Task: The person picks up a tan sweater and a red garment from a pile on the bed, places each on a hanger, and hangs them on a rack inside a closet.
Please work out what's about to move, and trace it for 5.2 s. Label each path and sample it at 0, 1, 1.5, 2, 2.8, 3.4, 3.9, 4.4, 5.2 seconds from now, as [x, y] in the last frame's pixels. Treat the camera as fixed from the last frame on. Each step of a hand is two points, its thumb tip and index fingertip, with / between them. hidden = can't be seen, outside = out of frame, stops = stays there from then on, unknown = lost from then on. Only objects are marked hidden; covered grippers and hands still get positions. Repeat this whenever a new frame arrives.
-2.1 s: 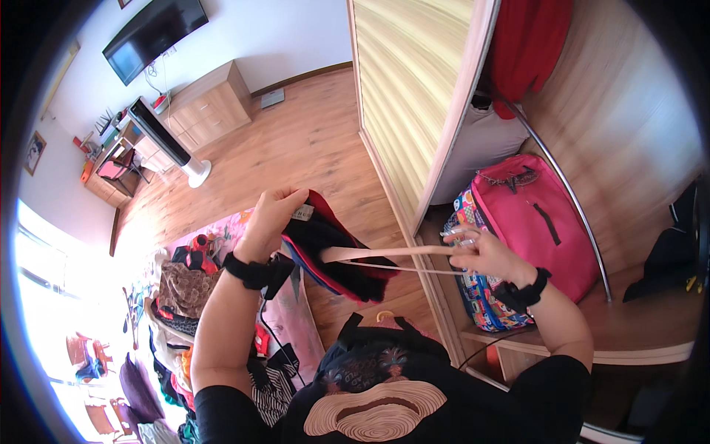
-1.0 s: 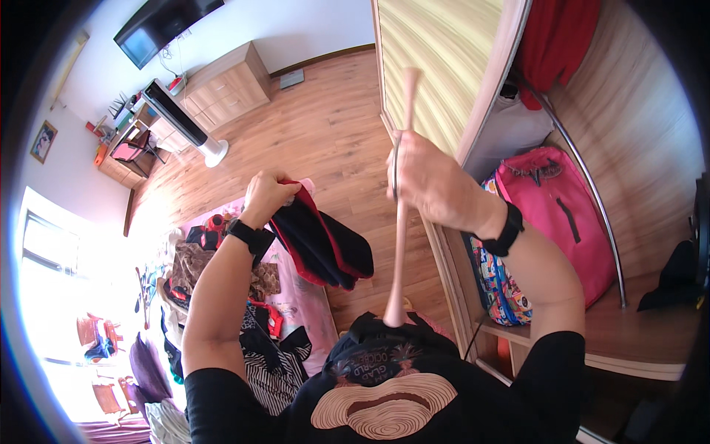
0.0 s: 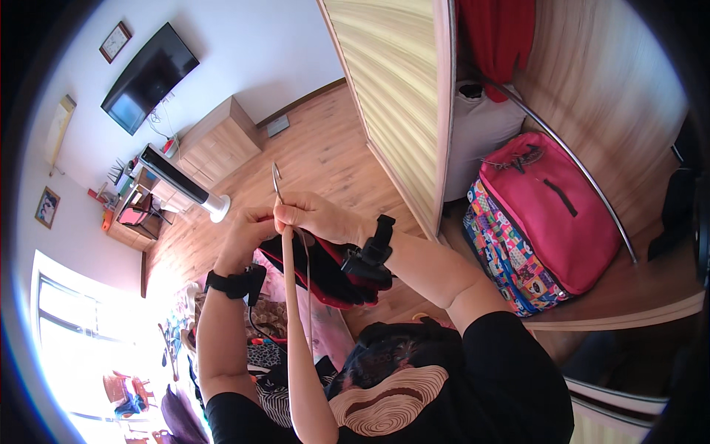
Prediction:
navy cardigan with red trim: [327, 270] [327, 269] [354, 255] [359, 234] [309, 257] [309, 267] [325, 266] [318, 272] [303, 296]
beige hanger with metal hook: [291, 261] [277, 224] [297, 209] [345, 175] [342, 174] [322, 192] [299, 225] [282, 240] [266, 269]
left hand: [285, 222]/[289, 223] [286, 228]/[289, 217] [306, 259]/[303, 257] [295, 260]/[290, 258] [222, 268]/[241, 275] [244, 264]/[231, 250] [301, 232]/[293, 224] [289, 235]/[286, 236] [271, 263]/[272, 263]
right hand: [276, 207]/[282, 228] [268, 195]/[282, 207] [290, 184]/[313, 186] [340, 155]/[354, 156] [340, 150]/[353, 162] [321, 171]/[334, 179] [288, 217]/[305, 215] [377, 215]/[377, 192] [355, 231]/[354, 222]

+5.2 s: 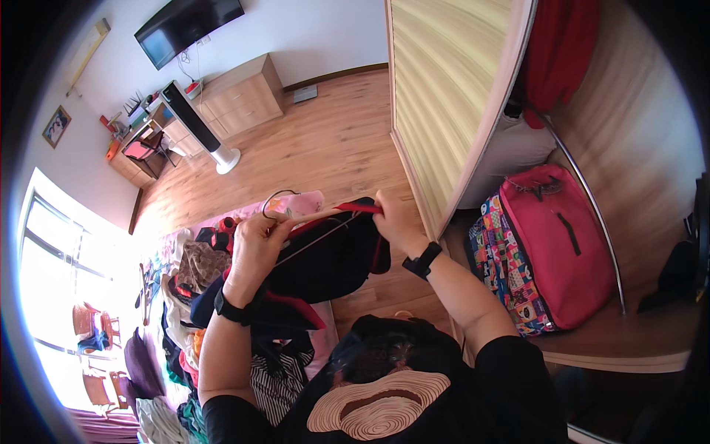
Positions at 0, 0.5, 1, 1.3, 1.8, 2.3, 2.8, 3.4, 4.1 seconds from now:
navy cardigan with red trim: [311, 264] [310, 252] [304, 228] [311, 210] [356, 227] [399, 199] [439, 177] [534, 165] [574, 96]
beige hanger with metal hook: [283, 226] [263, 223] [241, 199] [233, 180] [345, 153] [409, 119] [481, 102] [574, 68] hidden
left hand: [291, 221]/[290, 222] [267, 217]/[266, 221] [235, 195]/[242, 197] [238, 172]/[243, 176] [352, 149]/[346, 151] [296, 213]/[287, 191] [366, 198]/[353, 186] [476, 149]/[461, 133] [469, 161]/[476, 128]
right hand: [376, 212]/[378, 203] [360, 229]/[360, 216] [400, 179]/[399, 147] [429, 156]/[429, 150] [375, 164]/[377, 150] [443, 117]/[443, 106] [482, 112]/[501, 99] [476, 112]/[496, 95] unknown

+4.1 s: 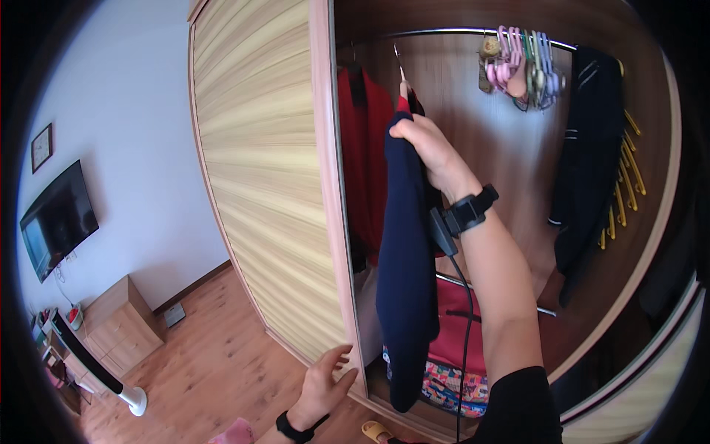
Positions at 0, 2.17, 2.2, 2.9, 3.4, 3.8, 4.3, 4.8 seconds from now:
navy cardigan with red trim: [407, 255] [390, 142] stops
beige hanger with metal hook: [404, 89] [359, 65] [359, 65] [359, 65] hidden hidden hidden hidden
padded floral hanger: [488, 61] [488, 61] [483, 68] [486, 45] [467, 124] [450, 302] [350, 372] outside
left hand: [355, 371]/[344, 342] [318, 395]/[319, 390] [317, 395]/[319, 391] [312, 415]/[313, 411] [313, 393]/[314, 386] [337, 380]/[329, 360] [327, 428]/[308, 417] outside
right hand: [393, 129]/[395, 136] [480, 39]/[483, 33] [482, 44]/[488, 37] [487, 35]/[487, 33] [499, 145]/[484, 128] [533, 298]/[527, 283] [401, 326]/[387, 315] outside

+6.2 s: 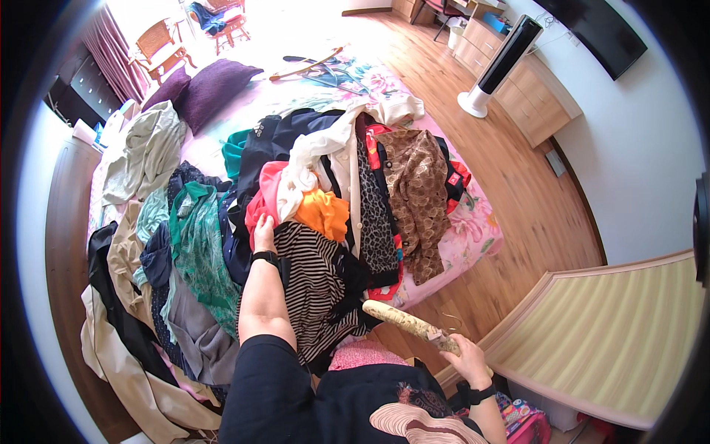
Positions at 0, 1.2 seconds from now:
padded floral hanger: [430, 332] [425, 347]
left hand: [270, 215]/[266, 213] [251, 188]/[257, 186]
right hand: [442, 353]/[451, 338] [430, 365]/[441, 349]

